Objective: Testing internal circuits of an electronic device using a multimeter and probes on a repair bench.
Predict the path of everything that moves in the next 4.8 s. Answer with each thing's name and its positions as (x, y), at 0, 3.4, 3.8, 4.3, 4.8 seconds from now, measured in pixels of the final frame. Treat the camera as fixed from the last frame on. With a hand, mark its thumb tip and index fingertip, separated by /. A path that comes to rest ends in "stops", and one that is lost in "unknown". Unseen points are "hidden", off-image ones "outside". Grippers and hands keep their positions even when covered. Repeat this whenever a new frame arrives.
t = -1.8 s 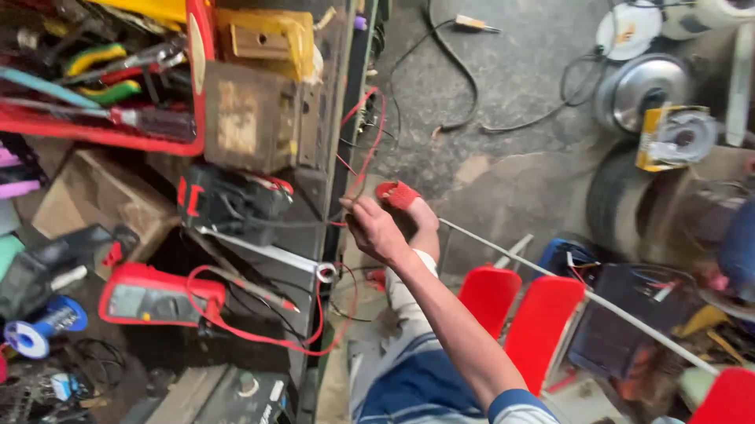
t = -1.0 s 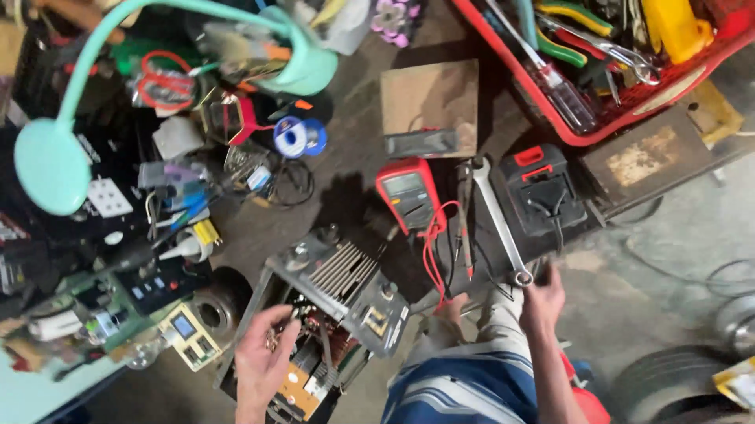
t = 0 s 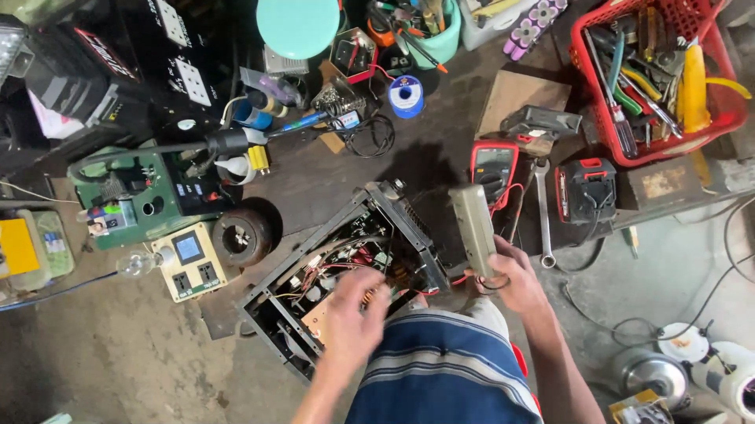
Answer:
grey analog multimeter: (474, 230) (448, 153) stops
analog meter's pair of test probes: hidden (516, 294) (536, 275) (493, 266) (476, 259)
left hand: (383, 290)/(382, 280) (580, 365)/(597, 350) (439, 188)/(438, 182) (444, 185)/(451, 181) (447, 181)/(448, 192)
right hand: (490, 259)/(471, 241) (551, 327)/(546, 324) (522, 273)/(517, 255) (481, 252)/(475, 236) (465, 254)/(461, 242)

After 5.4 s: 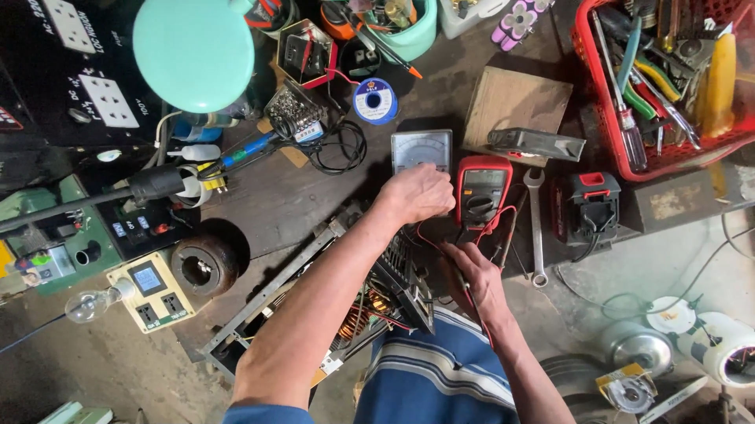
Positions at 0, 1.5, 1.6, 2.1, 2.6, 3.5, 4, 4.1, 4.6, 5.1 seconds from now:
analog meter's pair of test probes: (462, 283) (376, 397) (353, 398) (295, 392) (292, 388) (298, 385) (300, 382) (298, 386) (298, 382) (287, 386)
left hand: (433, 195)/(428, 208) (284, 337)/(282, 321) (276, 334)/(275, 317) (267, 332)/(277, 332) (275, 327)/(281, 333) (276, 325)/(281, 324) (280, 325)/(285, 327) (280, 325)/(284, 327) (278, 328)/(283, 329) (275, 330)/(279, 334)
right hand: (441, 262)/(438, 248) (352, 390)/(343, 365) (326, 386)/(317, 365) (266, 376)/(262, 371) (265, 363)/(259, 368) (272, 359)/(264, 365) (275, 357)/(270, 361) (269, 359)/(266, 362) (269, 358)/(267, 365) (259, 362)/(256, 372)

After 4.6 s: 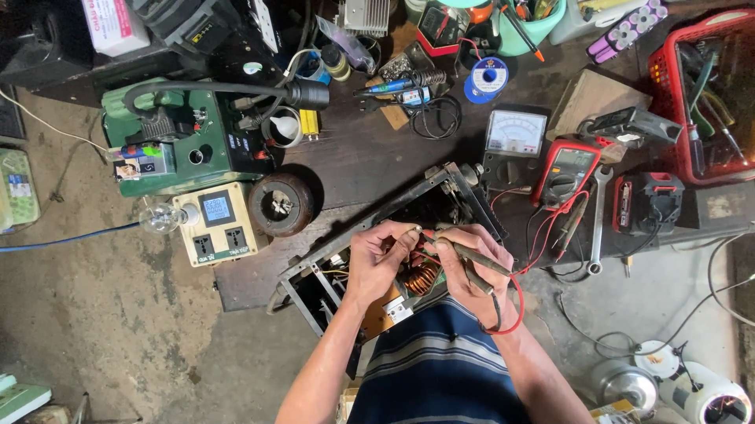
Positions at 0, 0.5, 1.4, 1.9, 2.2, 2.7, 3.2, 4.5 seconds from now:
grey analog multimeter: (513, 148) (513, 148) (513, 148) (513, 148) (513, 148) (513, 148) (513, 148) (565, 194)
analog meter's pair of test probes: (470, 259) (465, 258) (468, 263) (472, 262) (476, 264) (562, 280) (567, 263) (612, 331)
small white wire connector: (416, 228) (418, 228) (424, 224) (424, 225) (430, 222) (452, 220) hidden hidden
left hand: (418, 232)/(424, 233) (420, 231)/(424, 234) (422, 230)/(430, 228) (422, 231)/(429, 228) (429, 228)/(438, 226) (448, 233)/(446, 218) (523, 194)/(515, 172) (658, 218)/(599, 158)
right hand: (439, 238)/(439, 242) (434, 237)/(435, 242) (442, 240)/(439, 235) (445, 237)/(443, 234) (452, 238)/(451, 236) (557, 269)/(555, 258) (547, 252)/(555, 239) (603, 319)/(602, 309)

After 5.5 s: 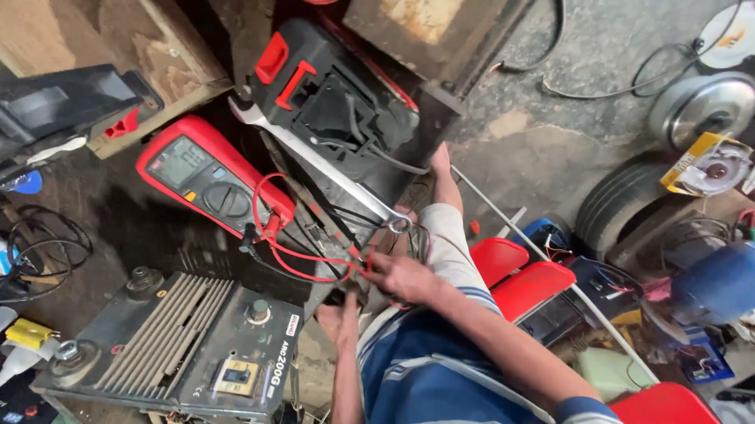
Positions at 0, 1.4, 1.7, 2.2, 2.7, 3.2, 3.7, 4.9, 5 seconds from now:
digital meter's pair of test probes: (304, 194) (304, 194) (306, 201) (321, 225) (409, 341) (455, 423) outside (313, 312) (320, 311)
red digital multimeter: (215, 180) (215, 180) (217, 180) (206, 193) (208, 194) (214, 187) (211, 186) (218, 185) (203, 197)
left hand: (351, 278)/(318, 279) (178, 240)/(184, 228) (225, 215)/(214, 198) (216, 219)/(209, 199) (202, 213)/(221, 202) (226, 174)/(248, 184) (216, 170)/(242, 171) (249, 180)/(261, 179) (240, 191)/(251, 190)
right hand: (376, 280)/(365, 275) (299, 229)/(327, 215) (296, 225)/(331, 200) (315, 266)/(330, 248) (399, 353)/(391, 349) (448, 423)/(446, 398) (448, 419)/(438, 404) (289, 314)/(285, 295) (297, 316)/(293, 298)

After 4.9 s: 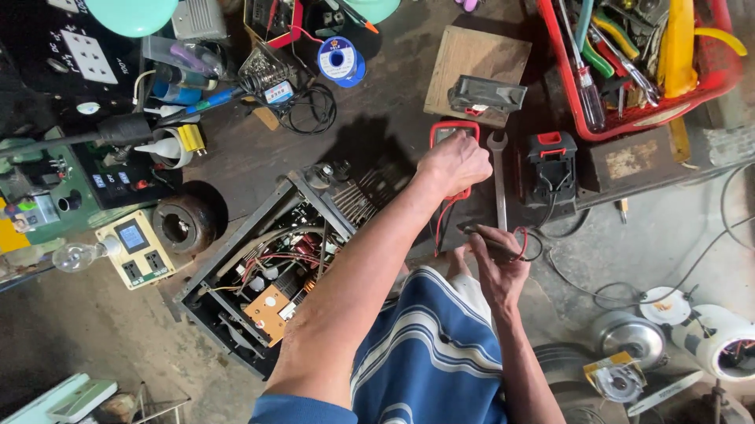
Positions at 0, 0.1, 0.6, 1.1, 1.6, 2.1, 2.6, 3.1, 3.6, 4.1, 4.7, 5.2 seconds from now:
digital meter's pair of test probes: (493, 241) (497, 243) (475, 316) (387, 318) (407, 327) (379, 313) (357, 330) (342, 296) (337, 300) (327, 304) (317, 307) (325, 296)
left hand: (463, 168)/(466, 172) (466, 170)/(469, 173) (431, 310)/(443, 300) (346, 320)/(359, 310) (290, 258)/(289, 243) (303, 231)/(304, 225) (282, 269)/(284, 263) (286, 263)/(296, 266) (286, 264)/(294, 269) (287, 262)/(294, 266) (293, 263)/(302, 266) (298, 265)/(305, 266)
right hand: (471, 236)/(478, 226) (474, 240)/(480, 231) (469, 315)/(466, 301) (394, 337)/(391, 316) (387, 303)/(394, 304) (351, 285)/(355, 287) (329, 299)/(334, 301) (316, 276)/(319, 275) (305, 279)/(314, 281) (294, 280)/(308, 282) (288, 280)/(294, 288) (299, 277)/(308, 290)

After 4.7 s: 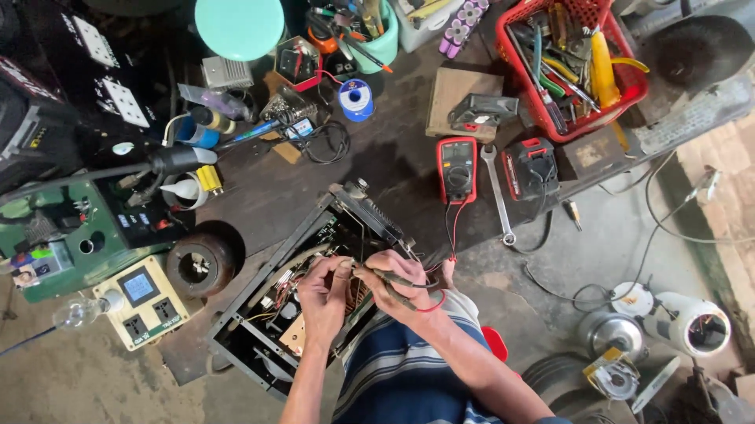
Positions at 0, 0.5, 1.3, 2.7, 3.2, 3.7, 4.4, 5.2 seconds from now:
digital meter's pair of test probes: (392, 283) (392, 277) (389, 287) (392, 291) (390, 296) (509, 213) (469, 172) (467, 168)
right hand: (359, 265)/(365, 272) (363, 266)/(372, 277) (361, 270)/(358, 271) (357, 272)/(357, 271) (358, 278)/(352, 274) (477, 202)/(489, 231) (459, 179)/(462, 178) (456, 176)/(462, 178)

